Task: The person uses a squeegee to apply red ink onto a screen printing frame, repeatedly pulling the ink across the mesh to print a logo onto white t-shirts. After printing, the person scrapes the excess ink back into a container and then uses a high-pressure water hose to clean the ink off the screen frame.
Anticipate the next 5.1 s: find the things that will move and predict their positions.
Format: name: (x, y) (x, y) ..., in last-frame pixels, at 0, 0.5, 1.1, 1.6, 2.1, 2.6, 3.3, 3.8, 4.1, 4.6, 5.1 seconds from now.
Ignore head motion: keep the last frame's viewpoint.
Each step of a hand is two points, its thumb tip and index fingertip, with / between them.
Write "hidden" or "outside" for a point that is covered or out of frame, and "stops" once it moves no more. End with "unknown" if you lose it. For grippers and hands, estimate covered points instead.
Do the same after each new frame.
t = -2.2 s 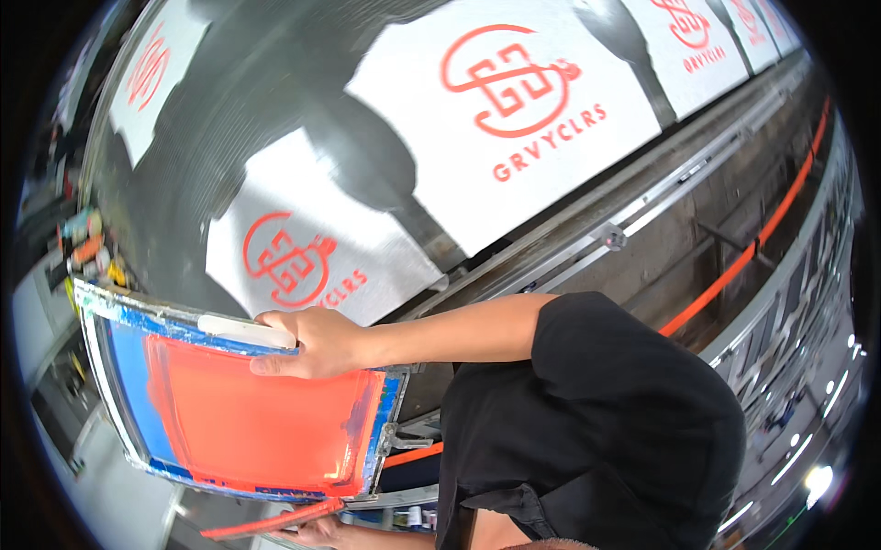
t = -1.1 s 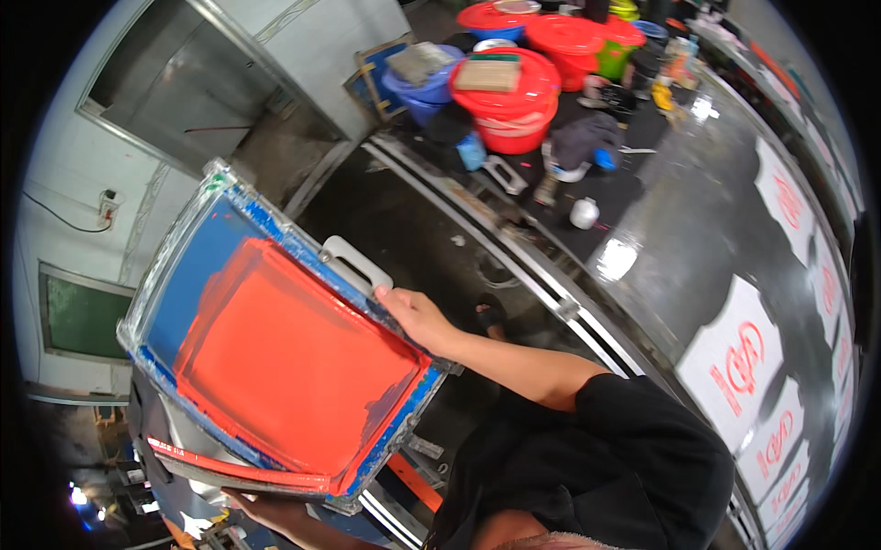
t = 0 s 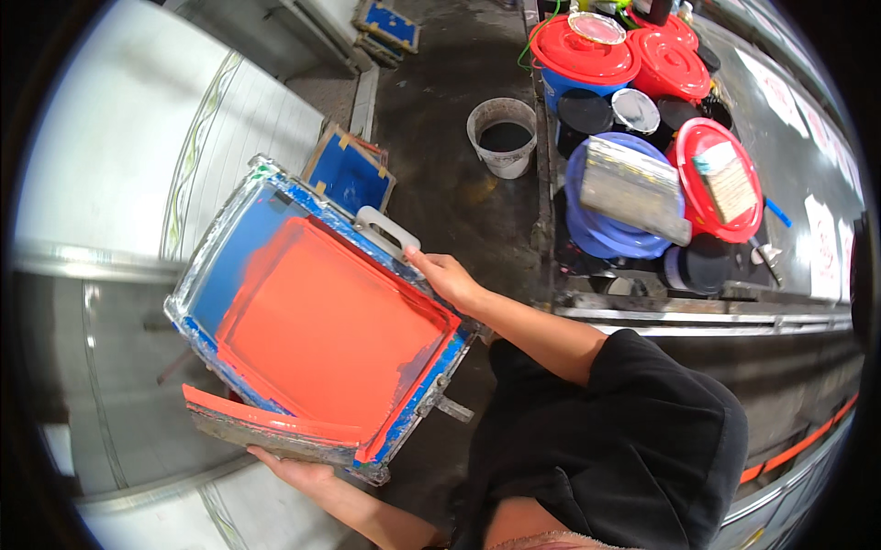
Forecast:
blue screen printing frame with red ink: (319, 319) (301, 181) (367, 58) outside (426, 27) (388, 94) (462, 117) (457, 122) stops
ink-stained squeegee: (271, 429) (226, 266) (289, 88) outside outside outside outside (426, 51) (410, 66) (360, 61) (366, 64)
black tub of red ink with spatula: hidden (522, 16) (522, 16) (522, 16) (522, 16) (522, 16) (522, 16) (522, 16) (522, 16) (533, 36) (534, 36)
left hand: (249, 451)/(258, 419) (200, 270)/(225, 257) (266, 82)/(288, 81) outside outside outside outside (417, 52)/(430, 44) (407, 57)/(418, 54) (514, 48)/(538, 40) (518, 50)/(540, 40)
right hand: (409, 248)/(409, 269) (391, 148)/(394, 173) (426, 62)/(422, 75) (446, 6)/(450, 14) (341, 88)/(369, 93) (325, 146)/(343, 153) (414, 155)/(425, 162) (386, 85)/(385, 90) (399, 80)/(411, 76) (350, 59)/(347, 65) (348, 61)/(347, 63)

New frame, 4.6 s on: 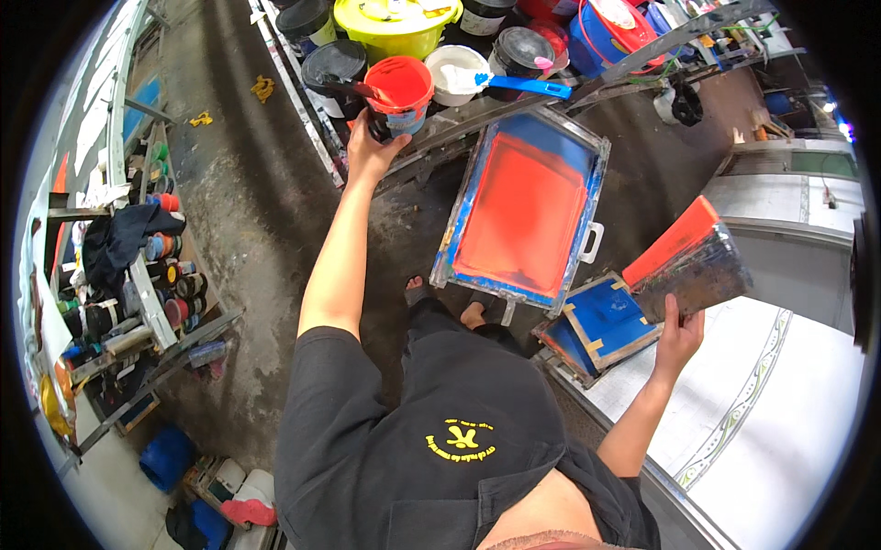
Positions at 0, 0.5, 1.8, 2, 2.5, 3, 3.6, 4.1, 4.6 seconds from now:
ink-stained squeegee: (688, 264) (654, 281) (513, 245) (506, 272) (498, 256) (616, 217) (770, 293) (741, 333) (744, 296)
black tub of red ink with spatula: (398, 96) (397, 95) (324, 270) (315, 279) (319, 298) (431, 240) (593, 229) (636, 229) (669, 272)
left hand: (408, 137)/(368, 107) (420, 126)/(376, 100) (355, 278)/(302, 254) (347, 287)/(297, 263) (354, 306)/(300, 281) (430, 278)/(405, 239) (561, 269)/(558, 193) (598, 276)/(600, 188) (610, 332)/(644, 211)
right hand: (670, 301)/(684, 289) (652, 319)/(666, 308) (526, 253)/(518, 241) (518, 278)/(511, 267) (512, 263)/(504, 249) (616, 245)/(604, 220) (731, 308)/(762, 274) (726, 308)/(748, 302) (771, 302)/(784, 298)

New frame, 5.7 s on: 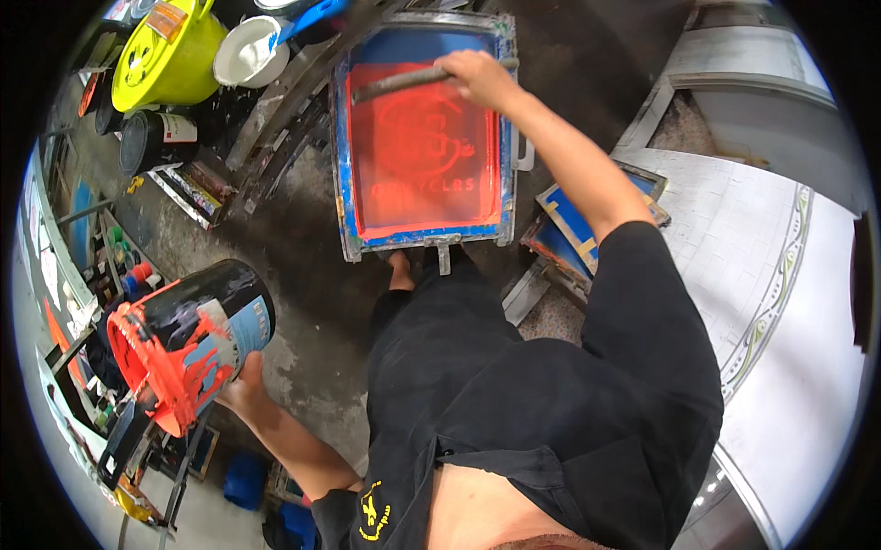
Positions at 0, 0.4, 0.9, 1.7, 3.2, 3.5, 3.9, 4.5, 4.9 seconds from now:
ink-stained squeegee: (429, 77) (443, 95) (437, 185) (445, 176) (622, 294) (687, 167) (597, 88) (435, 100) (429, 99)
black tub of red ink with spatula: (190, 344) (183, 353) (187, 354) (228, 326) (402, 85) (386, 155) (247, 218) (238, 380) (237, 417)
left hand: (246, 350)/(187, 332) (246, 360)/(189, 345) (247, 365)/(186, 344) (298, 333)/(245, 311) (416, 202)/(379, 73) (394, 263)/(337, 124) (335, 306)/(272, 211) (304, 434)/(244, 374) (300, 466)/(235, 420)
right hand: (453, 81)/(438, 67) (454, 100)/(447, 84) (451, 188)/(444, 174) (465, 169)/(449, 159) (684, 264)/(731, 243) (692, 166)/(720, 134) (581, 139)/(588, 116) (450, 106)/(442, 91) (436, 105)/(430, 90)

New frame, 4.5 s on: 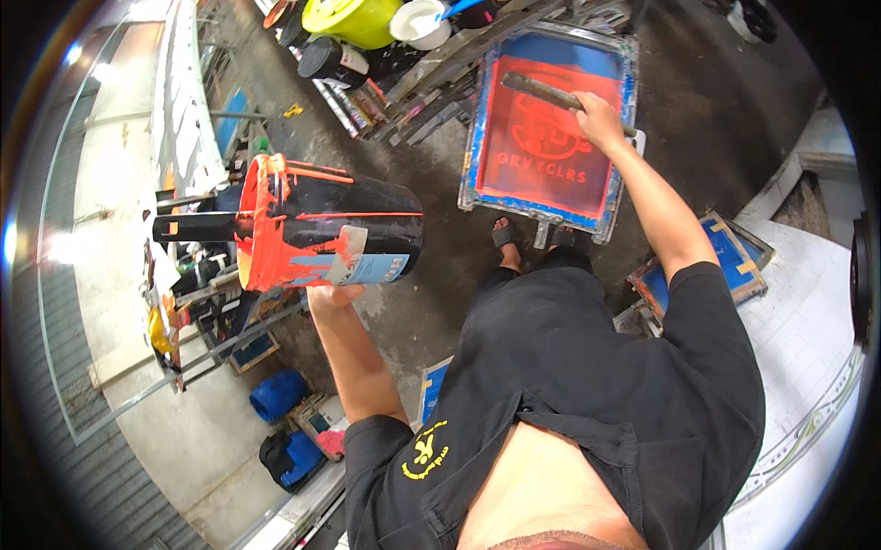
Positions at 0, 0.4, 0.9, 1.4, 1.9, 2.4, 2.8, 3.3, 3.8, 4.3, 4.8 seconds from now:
ink-stained squeegee: (564, 100) (562, 101) (540, 196) (537, 181) (598, 37) (672, 90) (648, 57) (735, 93) (663, 79) (698, 118) (734, 208)
black tub of red ink with spatula: (328, 227) (307, 262) (317, 213) (319, 208) (425, 146) (533, 121) (501, 145) (513, 137) (525, 158) (410, 133) (370, 60)
left hand: (353, 294)/(334, 228) (332, 328)/(306, 266) (342, 276)/(318, 215) (339, 266)/(316, 200) (459, 201)/(435, 147) (548, 180)/(527, 98) (533, 207)/(503, 113) (534, 193)/(516, 110) (532, 217)/(542, 127) (462, 174)/(421, 124) (420, 71)/(371, 70)
right hand: (576, 109)/(571, 94) (567, 108)/(563, 94) (549, 206)/(543, 191) (545, 179)/(541, 169) (617, 72)/(603, 50) (668, 95)/(655, 56) (671, 96)/(669, 72) (694, 113)/(712, 60) (663, 87)/(661, 54) (690, 148)/(697, 134) (715, 233)/(734, 221)

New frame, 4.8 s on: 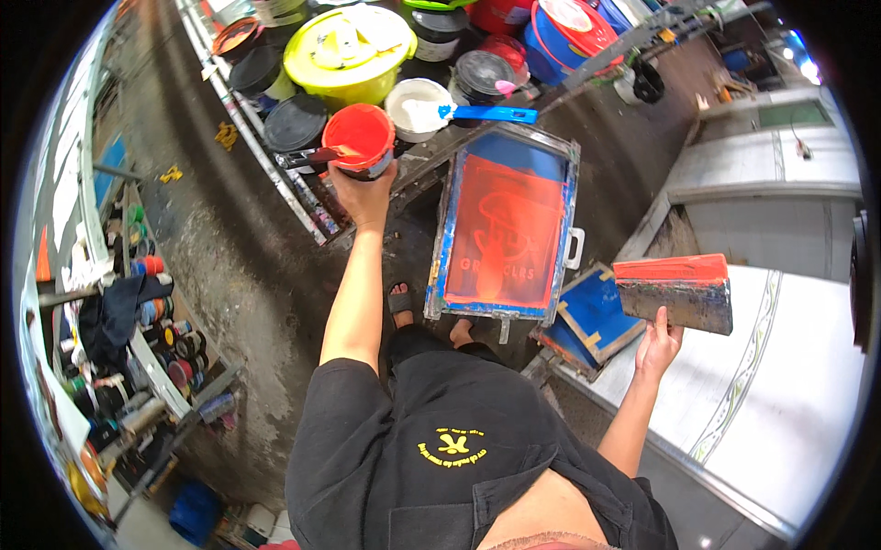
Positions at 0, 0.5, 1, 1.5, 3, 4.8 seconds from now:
blue screen printing frame with red ink: (505, 227) (505, 227) (493, 219) (568, 234) (684, 187) (700, 99)
ink-stained squeegee: (673, 291) (585, 260) (551, 242) (605, 253) (692, 192) (705, 106)
left hand: (395, 163)/(336, 150) (375, 208)/(335, 198) (392, 274)/(396, 279) (461, 272)/(468, 286) (630, 102)/(626, 107) unknown
right hand: (662, 311)/(672, 299) (588, 265)/(592, 263) (550, 243)/(569, 239) (604, 252)/(599, 245) (691, 193)/(697, 200) (703, 103)/(708, 109)

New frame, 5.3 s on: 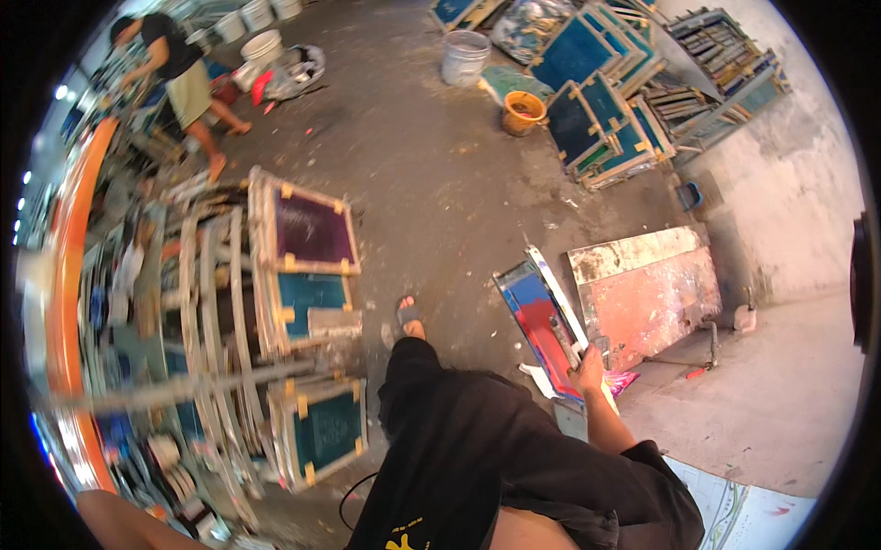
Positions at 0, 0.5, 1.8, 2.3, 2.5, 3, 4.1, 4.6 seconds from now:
blue screen printing frame with red ink: (544, 327) (516, 216) (423, 32) outside outside outside outside outside
ink-stained squeegee: (571, 344) (539, 225) (435, 30) outside outside outside outside outside
right hand: (569, 368)/(587, 347) (535, 246)/(555, 236) (430, 32)/(449, 30) outside outside outside outside outside

